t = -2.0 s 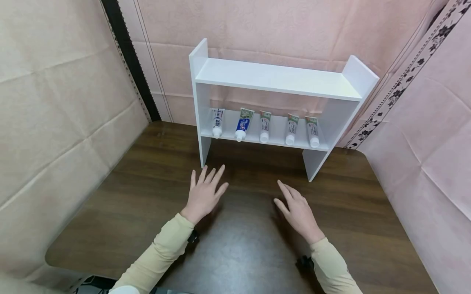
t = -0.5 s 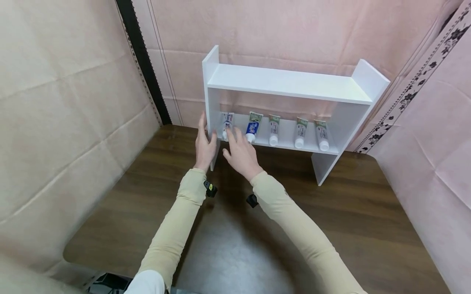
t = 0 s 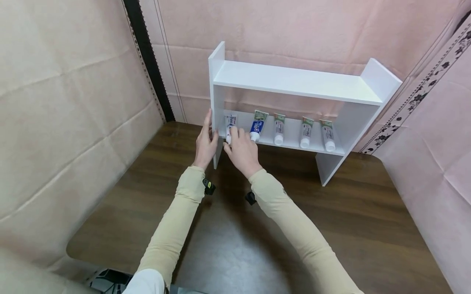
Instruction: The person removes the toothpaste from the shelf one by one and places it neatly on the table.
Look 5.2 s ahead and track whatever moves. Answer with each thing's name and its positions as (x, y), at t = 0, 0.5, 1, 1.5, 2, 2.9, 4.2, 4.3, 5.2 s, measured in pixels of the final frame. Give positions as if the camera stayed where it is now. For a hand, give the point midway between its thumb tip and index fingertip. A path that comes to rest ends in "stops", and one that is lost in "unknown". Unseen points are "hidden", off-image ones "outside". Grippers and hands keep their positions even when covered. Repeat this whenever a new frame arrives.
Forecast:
white toothpaste tube with blue lettering: (230, 127) (231, 133) (235, 147) (252, 168) (242, 193) (236, 196) stops
blue and green toothpaste tube: (258, 126) (258, 126) (258, 126) (258, 126) (258, 126) (258, 126) (257, 130) (257, 131) (258, 154)
right hand: (227, 138) (229, 147) (238, 160) (260, 172) (241, 201) (232, 201) (251, 139) (251, 141) (257, 171)

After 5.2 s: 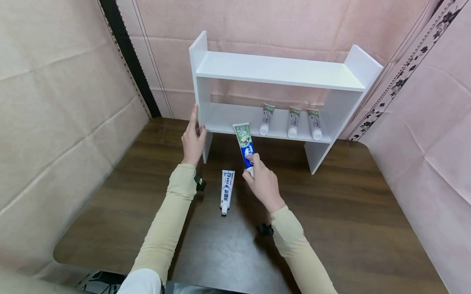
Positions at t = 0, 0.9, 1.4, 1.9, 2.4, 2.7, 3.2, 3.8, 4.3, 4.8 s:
blue and green toothpaste tube: (246, 147) (254, 190) stops
white and green toothpaste tube: (266, 119) (266, 119) (266, 119) (266, 119) (266, 119) (266, 119) (265, 122) (269, 131) (272, 139) (276, 150)
right hand: (245, 164) (251, 196) (247, 199) (246, 198) (260, 152) (258, 128) (261, 130) (266, 140) (269, 150) (272, 165)

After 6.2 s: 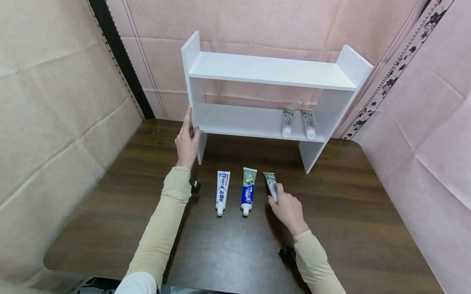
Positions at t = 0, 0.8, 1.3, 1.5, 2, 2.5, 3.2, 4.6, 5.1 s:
white and green toothpaste tube: (287, 122) (287, 122) (287, 122) (287, 122) (288, 123) (288, 127) (291, 134) (297, 157) (295, 174)
right hand: (270, 193) (268, 199) (279, 154) (283, 139) (280, 129) (283, 134) (285, 144) (291, 174) (295, 185)

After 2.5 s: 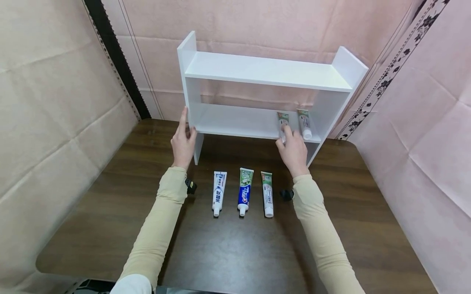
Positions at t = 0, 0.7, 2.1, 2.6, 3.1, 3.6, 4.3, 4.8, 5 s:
white and green toothpaste tube: (284, 127) (287, 135) (293, 158) (291, 175) (293, 188) (293, 192) stops
right hand: (279, 134) (282, 145) (287, 174) (292, 185) (292, 192) (291, 200) (287, 202) (289, 193) (290, 180)

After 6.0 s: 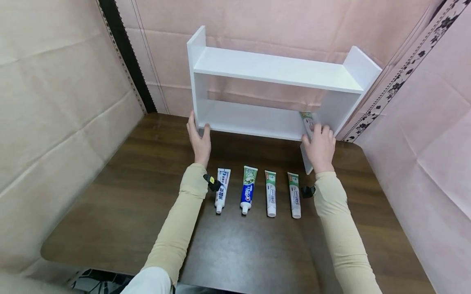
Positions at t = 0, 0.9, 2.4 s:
white and green toothpaste tube: (309, 126) (312, 138) (325, 197)
right hand: (306, 131) (315, 145) (328, 198)

